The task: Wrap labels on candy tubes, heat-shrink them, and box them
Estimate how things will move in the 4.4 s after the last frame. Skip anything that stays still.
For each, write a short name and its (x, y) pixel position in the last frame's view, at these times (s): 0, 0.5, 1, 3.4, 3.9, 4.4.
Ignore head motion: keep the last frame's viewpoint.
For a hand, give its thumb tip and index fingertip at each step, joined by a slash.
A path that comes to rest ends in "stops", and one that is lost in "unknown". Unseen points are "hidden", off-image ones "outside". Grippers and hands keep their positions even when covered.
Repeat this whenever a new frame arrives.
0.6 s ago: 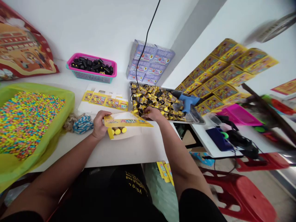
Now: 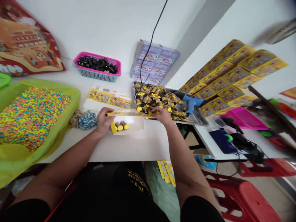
handful of yellow-capped candy tubes: (154, 113) (148, 132) (152, 133) (133, 127) (132, 125) (129, 128)
left hand: (115, 114)/(114, 112) (115, 113)/(113, 112) (115, 113)/(114, 112) (120, 119)/(117, 116) stops
right hand: (152, 115)/(151, 112) (146, 135)/(147, 130) (149, 136)/(148, 133) (135, 126)/(130, 119) (135, 122)/(130, 117) (133, 122)/(129, 115)

